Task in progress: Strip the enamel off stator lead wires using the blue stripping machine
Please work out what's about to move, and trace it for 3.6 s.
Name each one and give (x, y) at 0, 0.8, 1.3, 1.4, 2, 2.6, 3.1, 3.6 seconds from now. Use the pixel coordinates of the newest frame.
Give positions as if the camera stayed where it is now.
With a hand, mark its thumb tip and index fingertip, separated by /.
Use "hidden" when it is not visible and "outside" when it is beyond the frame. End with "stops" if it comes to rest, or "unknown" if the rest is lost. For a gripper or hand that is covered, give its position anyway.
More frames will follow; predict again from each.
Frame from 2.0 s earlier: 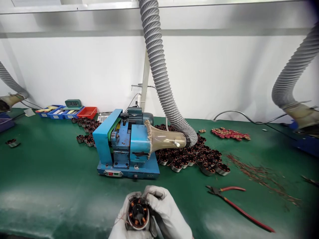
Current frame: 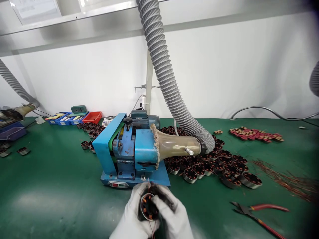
copper-wound stator: (149, 206) (142, 228) (144, 210) (143, 203) (146, 179) (146, 223) (148, 224) (146, 180)
left hand: (158, 217)/(148, 188) outside/(146, 201) (152, 215)/(148, 192) (151, 207)/(147, 185) (150, 184)/(146, 169) (152, 227)/(150, 204) (153, 229)/(152, 204) (153, 187)/(147, 170)
right hand: (156, 194)/(153, 185) (161, 202)/(155, 191) (158, 191)/(159, 185) (149, 195)/(149, 186) (149, 173)/(145, 169) (156, 192)/(162, 209) (161, 178)/(161, 178) (146, 173)/(143, 170)

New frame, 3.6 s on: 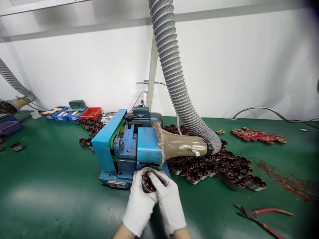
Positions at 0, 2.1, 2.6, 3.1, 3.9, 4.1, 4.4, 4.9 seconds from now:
copper-wound stator: (149, 182) (32, 168) (18, 149) stops
copper-wound stator: hidden hidden (91, 150) (98, 227) outside outside (152, 219) (150, 183)
left hand: (155, 188)/(149, 170) (44, 178)/(32, 174) (94, 153)/(92, 148) outside/(100, 220) outside/(151, 223) outside/(151, 223) (155, 219)/(150, 201) (152, 183)/(147, 171)

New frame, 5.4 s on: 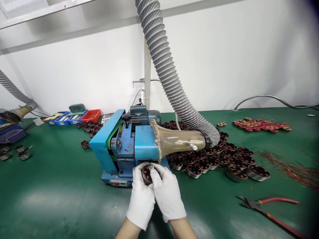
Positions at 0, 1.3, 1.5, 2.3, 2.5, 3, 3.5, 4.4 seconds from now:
copper-wound stator: (149, 175) (145, 219) (153, 220) (149, 176) (150, 176) (154, 209) (154, 221) (147, 194)
left hand: (153, 175)/(148, 164) (158, 229)/(146, 202) (160, 225)/(150, 198) (153, 179)/(147, 166) (154, 177)/(148, 164) (163, 221)/(157, 190) (169, 234)/(158, 203) (156, 201)/(147, 179)
right hand: (152, 166)/(146, 164) (170, 183)/(168, 196) (145, 194)/(145, 191) (149, 167)/(145, 165) (150, 166)/(146, 164) (161, 195)/(156, 185) (161, 212)/(163, 213) (150, 185)/(147, 180)

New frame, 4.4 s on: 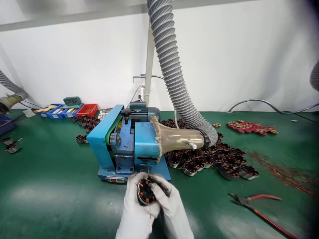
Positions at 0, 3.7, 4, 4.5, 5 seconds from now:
copper-wound stator: hidden (124, 216) (133, 219) (142, 230) (149, 210)
left hand: (154, 199)/(146, 176) (118, 222)/(119, 208) (124, 233)/(114, 196) (149, 232)/(143, 211) unknown
right hand: (150, 183)/(147, 178) (130, 233)/(126, 214) (133, 237)/(130, 224) (157, 212)/(152, 203) (152, 195)/(152, 189)

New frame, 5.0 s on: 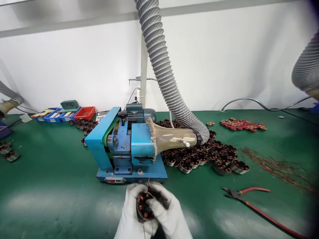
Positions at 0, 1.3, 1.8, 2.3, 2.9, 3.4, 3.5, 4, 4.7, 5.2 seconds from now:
copper-wound stator: (146, 206) (146, 198) (142, 210) (150, 220) (144, 181) (145, 172) (145, 176) (142, 208) (147, 209) (145, 174)
right hand: (148, 192)/(148, 187) (149, 188)/(143, 180) (149, 215)/(150, 208) (153, 187)/(151, 183) (145, 173)/(140, 169) (147, 166)/(142, 166) (148, 170)/(141, 170) (159, 177)/(155, 179) (160, 163)/(157, 166) (145, 164)/(141, 163)

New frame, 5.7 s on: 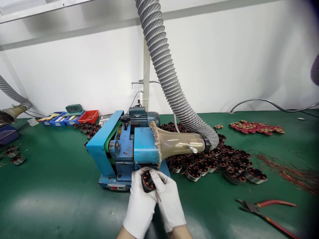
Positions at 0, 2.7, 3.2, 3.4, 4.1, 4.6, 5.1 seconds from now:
copper-wound stator: hidden (94, 223) (135, 224) (149, 231) (147, 183) (148, 179) (153, 218)
left hand: (155, 185)/(149, 171) (97, 229)/(98, 214) (138, 225)/(138, 204) (158, 234)/(149, 207) (149, 188)/(145, 173) (150, 182)/(149, 169) (161, 225)/(151, 194)
right hand: (149, 170)/(145, 171) outside/(106, 224) (139, 238)/(139, 216) (154, 215)/(151, 201) (146, 178)/(143, 173) (149, 171)/(144, 168) (162, 207)/(156, 195)

